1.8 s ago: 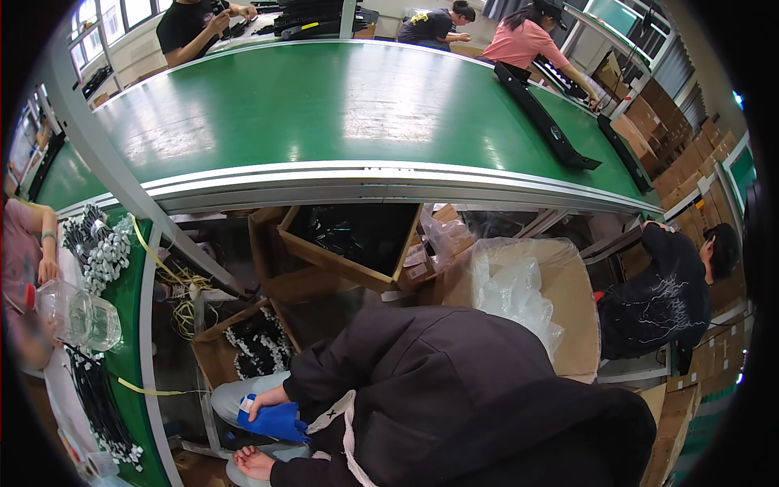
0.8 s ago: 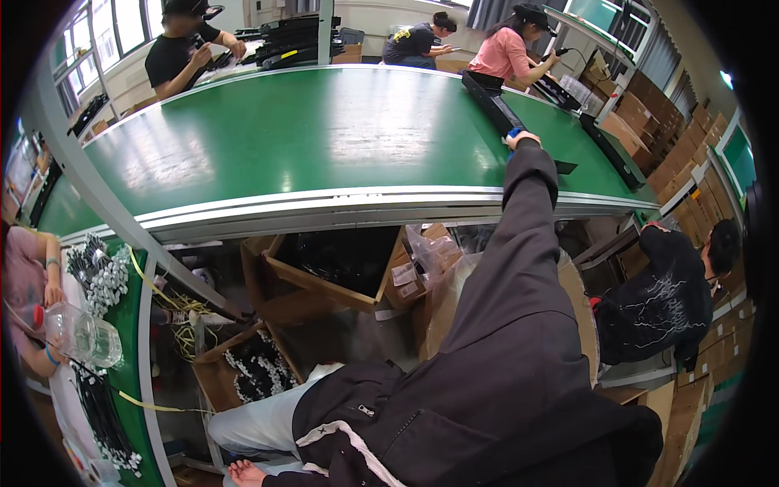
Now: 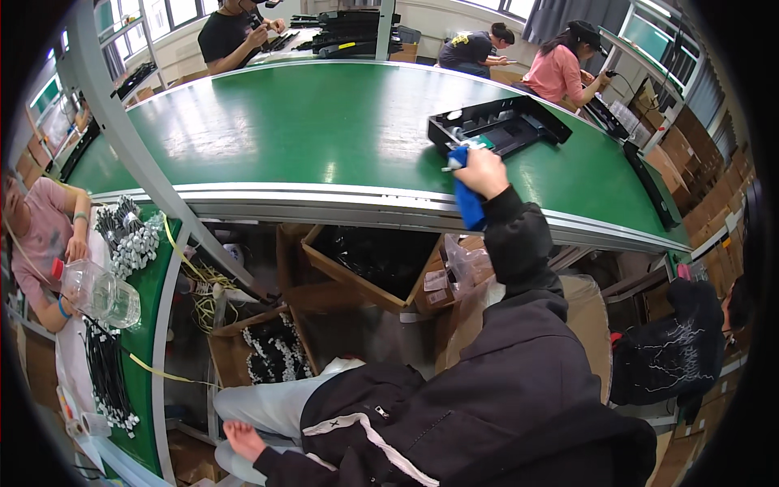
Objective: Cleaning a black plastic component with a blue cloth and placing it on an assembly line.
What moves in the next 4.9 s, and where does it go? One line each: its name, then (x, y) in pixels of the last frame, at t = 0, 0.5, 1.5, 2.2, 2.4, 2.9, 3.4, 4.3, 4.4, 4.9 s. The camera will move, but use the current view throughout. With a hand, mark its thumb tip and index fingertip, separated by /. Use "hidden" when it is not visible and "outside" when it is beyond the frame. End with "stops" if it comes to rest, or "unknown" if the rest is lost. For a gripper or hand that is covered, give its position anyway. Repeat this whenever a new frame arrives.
blue cloth: (466, 189) (314, 354) (269, 471) outside (282, 397) outside (274, 303) (299, 386) (296, 389) (276, 373)
black plastic housing with circuit board: (502, 127) (394, 200) (274, 483) (281, 463) (283, 471) (285, 453) (292, 439) (291, 448) stops
left hand: (230, 424)/(230, 420) (324, 293)/(304, 246) outside outside outside outside outside outside outside outside
right hand: (457, 171)/(469, 168) (320, 364)/(309, 329) (262, 470)/(242, 462) outside (282, 399)/(263, 397) outside (272, 306)/(259, 300) (289, 390)/(276, 381) (285, 381)/(269, 371) (282, 370)/(269, 365)

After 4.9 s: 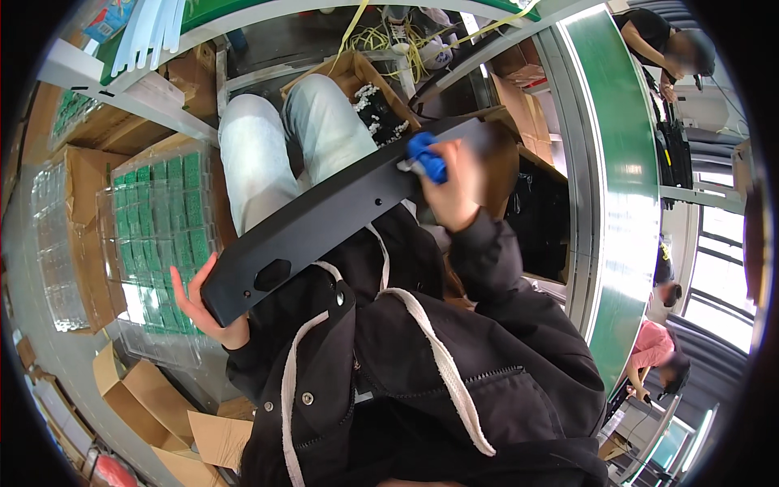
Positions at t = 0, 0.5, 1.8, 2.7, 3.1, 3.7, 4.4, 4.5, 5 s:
blue cloth: (426, 158) (213, 339) outside outside stops
black plastic housing with circuit board: (347, 205) (347, 195) (300, 177) stops
black cable with white connectors: hidden hidden hidden hidden hidden hidden (185, 234) (192, 230) (151, 280)
left hand: (227, 278)/(175, 264) (193, 309)/(163, 272) (188, 219)/(173, 196) (183, 236)/(148, 214) (176, 262)/(132, 244) (172, 265)/(131, 243) (174, 254)/(177, 248) (186, 255)/(187, 257) (194, 250)/(191, 256)
right hand: (428, 164)/(436, 149) (243, 337)/(211, 330) outside outside outside outside (226, 208)/(196, 205) (226, 211)/(201, 210) (224, 247)/(221, 242)

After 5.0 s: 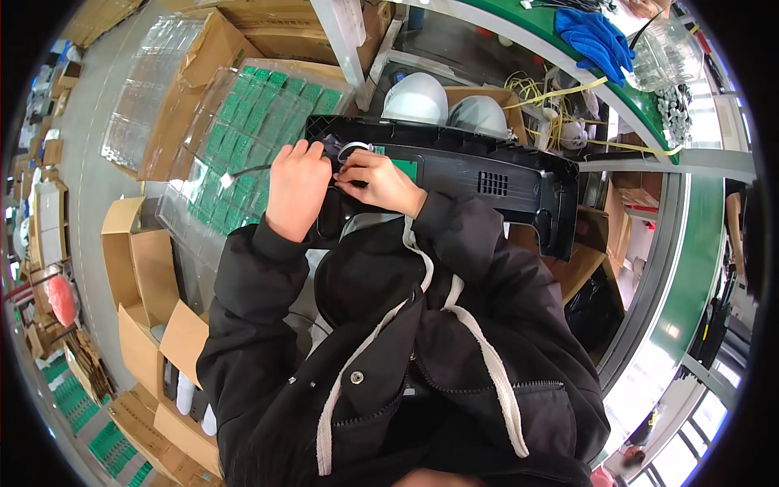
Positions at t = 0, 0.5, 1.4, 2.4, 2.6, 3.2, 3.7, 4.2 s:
black cable with white connectors: (258, 168) (273, 160) (270, 159) (272, 166) (272, 165) (267, 166) hidden hidden
left hand: (323, 172)/(316, 174) (326, 172)/(322, 173) (322, 172)/(319, 173) (323, 181)/(322, 180) (323, 180)/(321, 180) (323, 183)/(325, 176) (325, 181)/(330, 167) (313, 161)/(285, 148)
right hand: (346, 186)/(347, 181) (343, 186)/(345, 177) (344, 189)/(347, 181) (346, 194)/(346, 187) (346, 196)/(346, 187) (345, 195)/(343, 185) (367, 183)/(368, 173) (537, 185)/(551, 181)

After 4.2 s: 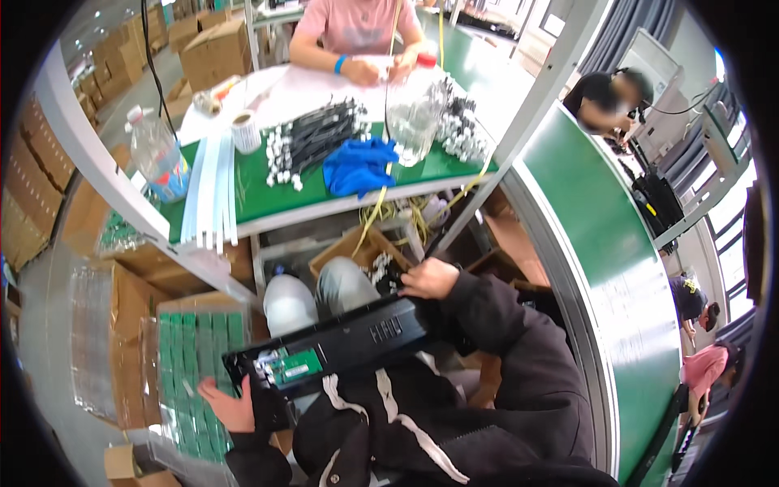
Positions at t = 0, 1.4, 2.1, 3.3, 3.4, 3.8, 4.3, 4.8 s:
blue cloth: (360, 167) (360, 167) (352, 169) (402, 258) (406, 255) (399, 254) (398, 269) (425, 233)
black plastic housing with circuit board: (341, 345) (591, 193) (344, 81) stops
left hand: (244, 379)/(219, 378) (266, 327)/(258, 311) (326, 225)/(324, 217) (382, 258)/(371, 230) (388, 258)/(375, 229) (396, 276)/(368, 244) (382, 269)/(383, 255) (374, 276)/(382, 265)
right hand: (408, 295)/(416, 284) (612, 205)/(613, 210) (364, 153)/(359, 137) (438, 246)/(432, 238) (439, 235)/(424, 232) (418, 240)/(408, 234) (427, 249)/(415, 240) (459, 216)/(451, 203)

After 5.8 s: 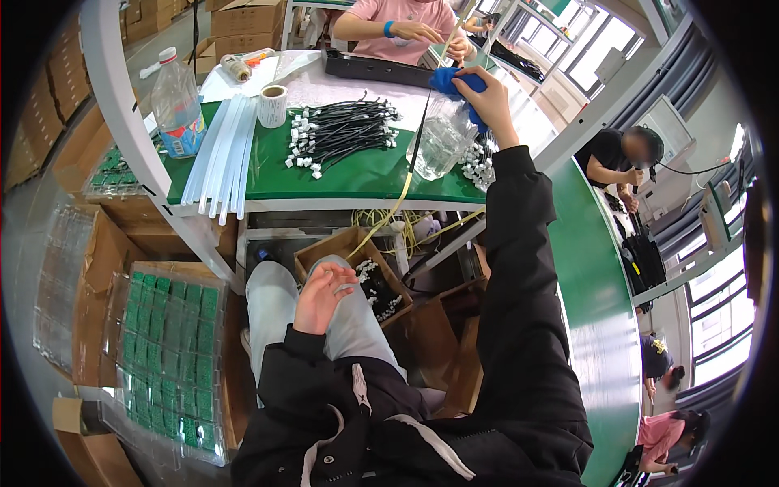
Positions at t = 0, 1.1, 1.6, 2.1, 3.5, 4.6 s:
blue cloth: (455, 85) (512, 258) (425, 288) (547, 189) (531, 82) (343, 281)
large clear bottle with red cap: (443, 134) (467, 242) (459, 258) (469, 202) (455, 137) (455, 137)
left hand: (328, 275)/(339, 271) (488, 277)/(445, 214) (479, 299)/(427, 234) (420, 237)/(428, 233) (361, 266)/(373, 253) (297, 264)/(315, 253)
right hand: (454, 80)/(456, 72) (518, 260)/(506, 239) (472, 264)/(457, 243) (563, 189)/(568, 188) (550, 81)/(548, 77) (407, 264)/(380, 266)

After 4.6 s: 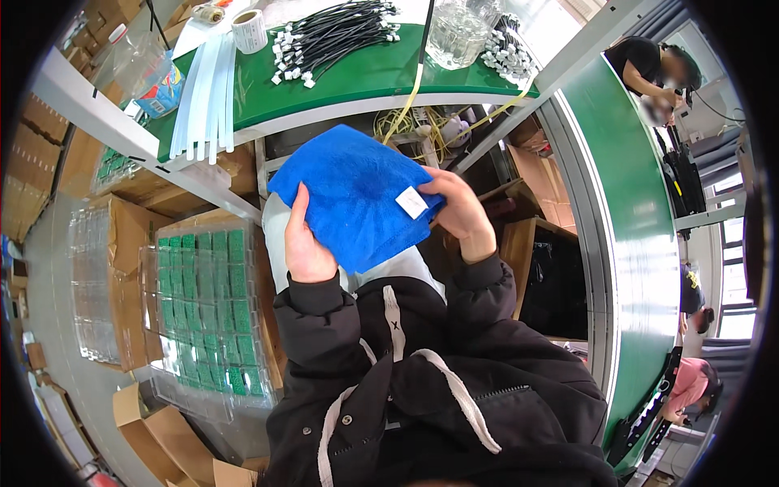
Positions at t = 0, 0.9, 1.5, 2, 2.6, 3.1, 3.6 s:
blue cloth: (355, 195) (400, 216) (418, 218) (509, 253) (616, 475) (637, 454) (655, 431)
black plastic housing with circuit board: (645, 408) (645, 408) (645, 408) (645, 408) (645, 408) (653, 384) (680, 371)
left hand: (299, 186)/(320, 169) (379, 239)/(398, 218) (275, 205)/(285, 192) (267, 196)/(280, 184) (270, 193)/(283, 180) (259, 192)/(271, 181) (261, 194)/(271, 184)
right hand: (428, 167)/(398, 173) (409, 186)/(383, 178) (432, 185)/(406, 182) (522, 225)/(501, 216) (632, 453)/(633, 454) (631, 424)/(629, 439) (654, 416)/(650, 426)

